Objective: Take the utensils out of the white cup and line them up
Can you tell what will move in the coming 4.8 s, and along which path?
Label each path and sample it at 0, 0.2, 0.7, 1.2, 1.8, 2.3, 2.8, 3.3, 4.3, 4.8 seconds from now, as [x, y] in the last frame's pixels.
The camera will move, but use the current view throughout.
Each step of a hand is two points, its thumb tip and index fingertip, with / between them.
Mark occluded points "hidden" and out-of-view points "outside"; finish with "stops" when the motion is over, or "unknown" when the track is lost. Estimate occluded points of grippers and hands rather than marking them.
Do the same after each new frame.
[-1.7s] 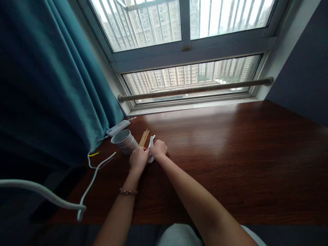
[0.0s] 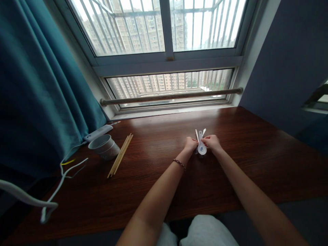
bunch of wooden chopsticks: [120, 156] [120, 156] [120, 156] [120, 156] [120, 156] [120, 156] [120, 156] [123, 156] [160, 154] [177, 152]
left hand: [200, 145]/[198, 143] [201, 144]/[199, 143] [204, 144]/[202, 143] [198, 144]/[198, 144] [204, 144]/[201, 146] [193, 143]/[190, 146] [120, 150]/[120, 152] [130, 156]/[124, 158] [163, 154]/[162, 152] [181, 152]/[178, 151]
right hand: [201, 140]/[201, 141] [203, 141]/[203, 141] [206, 141]/[206, 141] [208, 140]/[209, 140] [208, 141]/[208, 140] [209, 137]/[209, 139] [172, 144]/[172, 149] [155, 156]/[156, 163] [165, 153]/[163, 158] [187, 144]/[186, 146]

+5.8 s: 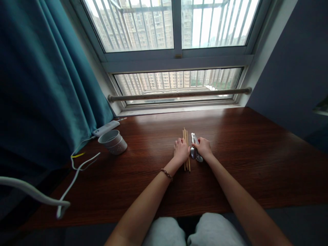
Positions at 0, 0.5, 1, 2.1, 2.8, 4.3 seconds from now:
white cup: [113, 142] [113, 142] [111, 142] [178, 148] [215, 131] [212, 132]
left hand: [190, 147]/[185, 141] [157, 139]/[152, 132] [125, 138]/[94, 143] [181, 158]/[166, 143] [177, 155]/[176, 156] [177, 155]/[171, 165]
right hand: [194, 144]/[197, 143] [194, 143]/[196, 141] [196, 141]/[199, 138] [176, 158]/[181, 140] [211, 130]/[222, 128] [198, 149]/[199, 159]

